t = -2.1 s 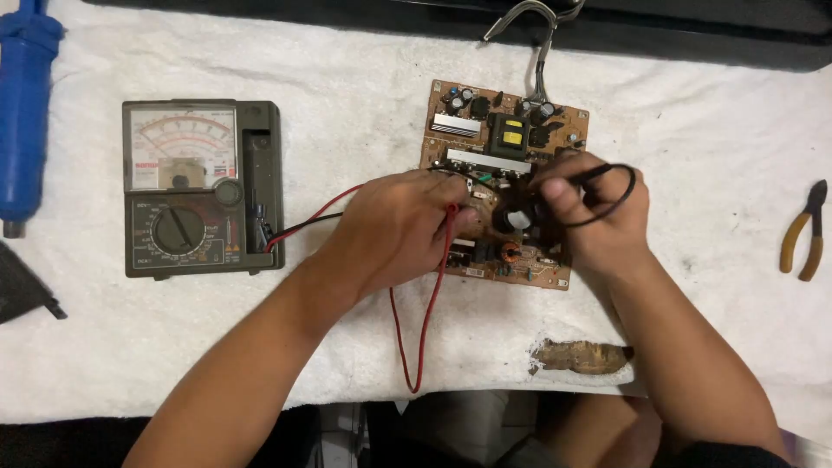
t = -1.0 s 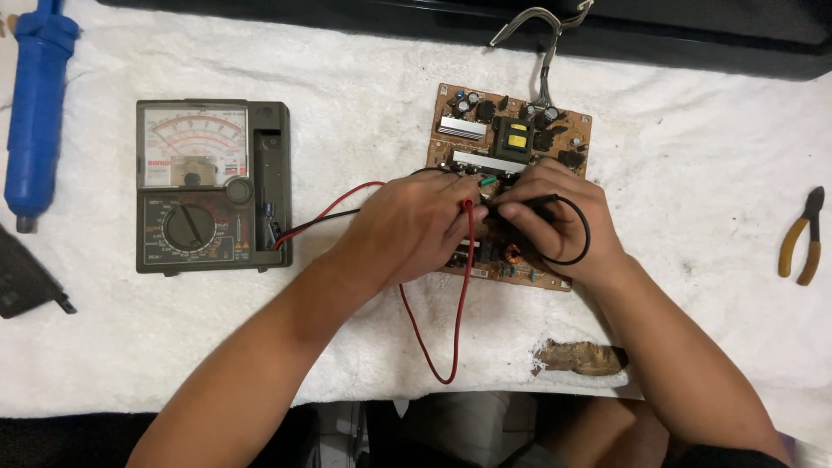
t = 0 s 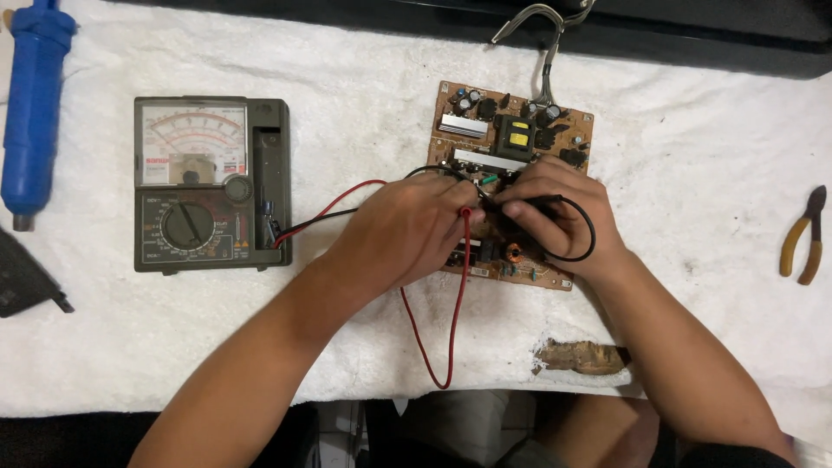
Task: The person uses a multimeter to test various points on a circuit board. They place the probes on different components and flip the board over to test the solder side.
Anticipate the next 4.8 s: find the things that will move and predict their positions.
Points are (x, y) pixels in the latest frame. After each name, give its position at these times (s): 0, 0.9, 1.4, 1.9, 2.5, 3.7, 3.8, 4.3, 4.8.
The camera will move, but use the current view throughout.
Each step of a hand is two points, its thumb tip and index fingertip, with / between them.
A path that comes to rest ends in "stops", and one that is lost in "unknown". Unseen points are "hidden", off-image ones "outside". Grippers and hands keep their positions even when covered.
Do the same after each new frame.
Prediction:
red multimeter probe: (467, 211) (467, 212) (470, 226) (469, 231) (469, 226) (465, 232) (459, 227) (447, 222) (435, 180)
black multimeter probe: (523, 202) (520, 197) (527, 198) (528, 199) (528, 198) (627, 148) (618, 149) (593, 151) (616, 144)
left hand: (465, 220)/(473, 198) (466, 223)/(477, 202) (465, 228)/(482, 208) (467, 225)/(481, 210) (479, 224)/(483, 210) (502, 224)/(489, 223) (507, 220)/(497, 218) (482, 208)/(478, 201) (469, 165)/(474, 149)
right hand: (504, 202)/(500, 199) (505, 196)/(503, 200) (507, 195)/(505, 196) (509, 195)/(504, 198) (506, 196)/(504, 197) (642, 131)/(614, 143) (627, 128)/(605, 145) (606, 134)/(590, 143) (635, 131)/(603, 134)

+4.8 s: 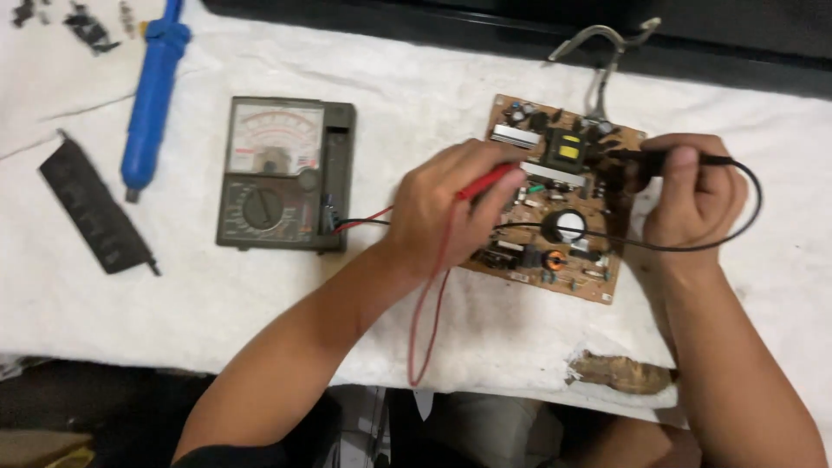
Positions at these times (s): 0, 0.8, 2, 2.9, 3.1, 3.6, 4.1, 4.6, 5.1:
red multimeter probe: (486, 181) (487, 161) (592, 182) (588, 180) stops
black multimeter probe: (666, 159) (675, 162) (642, 184) (646, 178) (645, 178) (643, 176) (636, 174) stops
left hand: (520, 168)/(526, 154) (518, 159)/(517, 151) (612, 203)/(599, 193) (617, 193)/(594, 193) (614, 194)/(596, 193) (603, 198)/(574, 191) (605, 199)/(579, 194) (607, 194)/(590, 195) (610, 193)/(593, 190)
right hand: (686, 146)/(652, 149) (656, 146)/(642, 169) (623, 186)/(620, 194) (618, 181)/(614, 190) (617, 178)/(615, 188) (615, 180)/(614, 186) (598, 179)/(597, 180) (611, 179)/(611, 185) (612, 175)/(610, 181)

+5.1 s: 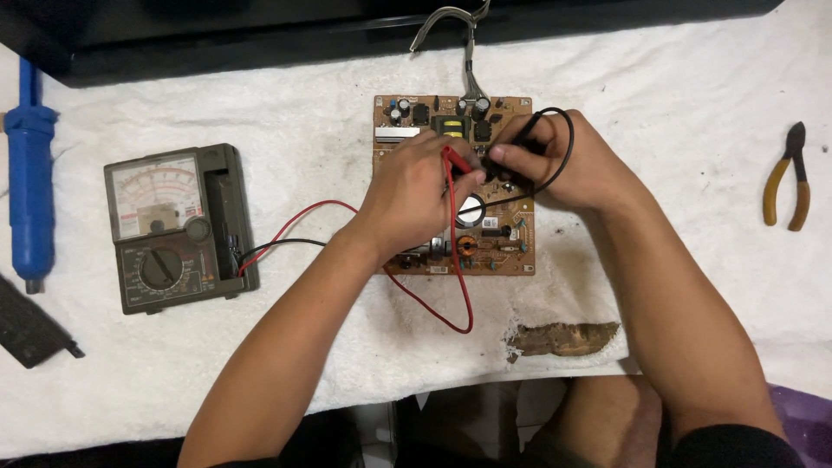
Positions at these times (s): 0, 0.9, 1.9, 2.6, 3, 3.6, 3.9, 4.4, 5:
red multimeter probe: (458, 160) (457, 159) (437, 139) (455, 151) (465, 164) (465, 163) (466, 163) (464, 161) (472, 174)
black multimeter probe: (512, 147) (517, 143) (541, 119) (550, 115) (547, 118) (526, 128) (521, 134) (521, 138) (563, 138)
left hand: (479, 170)/(471, 169) (481, 169)/(472, 170) (472, 144)/(467, 143) (484, 156)/(476, 150) (494, 171)/(488, 160) (493, 171)/(488, 157) (494, 170)/(488, 157) (489, 168)/(487, 157) (494, 186)/(496, 173)
right hand: (488, 150)/(492, 156) (491, 150)/(493, 159) (508, 118)/(511, 123) (516, 110)/(518, 127) (522, 108)/(531, 137) (511, 129)/(523, 155) (509, 133)/(517, 158) (513, 137)/(516, 162) (548, 131)/(541, 133)

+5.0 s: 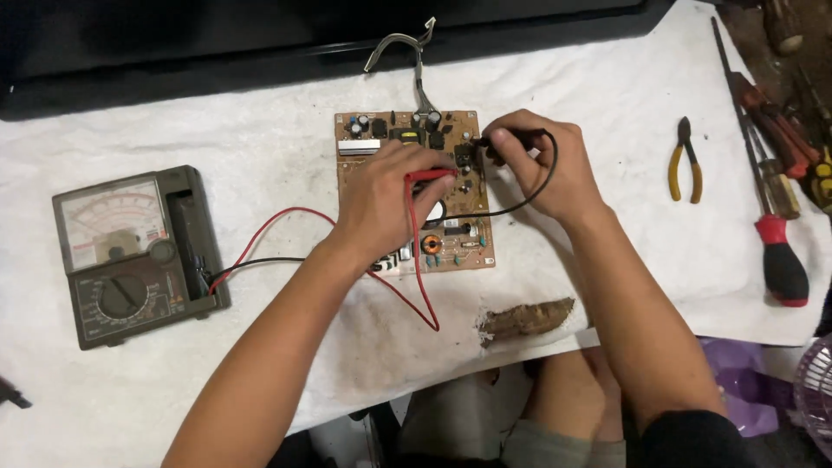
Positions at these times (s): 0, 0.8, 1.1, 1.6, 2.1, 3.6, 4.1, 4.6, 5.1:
red multimeter probe: (432, 174) (452, 207) (452, 207) (455, 204) (452, 193) (452, 198) (449, 196) (449, 179) (438, 172)
black multimeter probe: (504, 139) (515, 183) (514, 183) (513, 180) (521, 180) (516, 180) (521, 180) (507, 196) (502, 204)
left hand: (452, 183)/(452, 172) (463, 207)/(470, 198) (465, 210)/(473, 200) (468, 212)/(473, 200) (465, 196)/(478, 180) (449, 198)/(476, 171) (464, 194)/(473, 177) (460, 193)/(458, 192) (450, 184)/(442, 197)
right hand: (491, 134)/(486, 137) (504, 179)/(491, 183) (502, 178)/(490, 182) (513, 172)/(506, 181) (511, 175)/(499, 177) (509, 180)/(507, 178) (521, 171)/(514, 180) (496, 189)/(493, 200) (488, 196)/(483, 206)

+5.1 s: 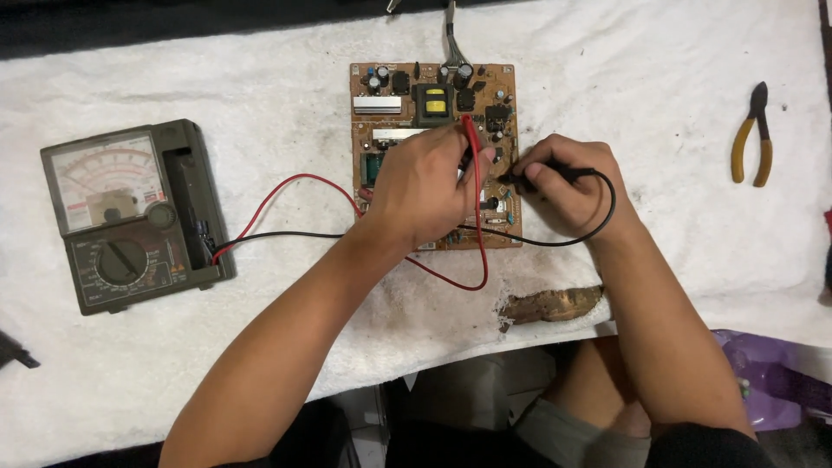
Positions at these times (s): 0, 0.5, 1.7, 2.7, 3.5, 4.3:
left hand: (485, 151)/(474, 165) (488, 156)/(469, 171) (488, 157)/(461, 176) (486, 162)/(464, 173) stops

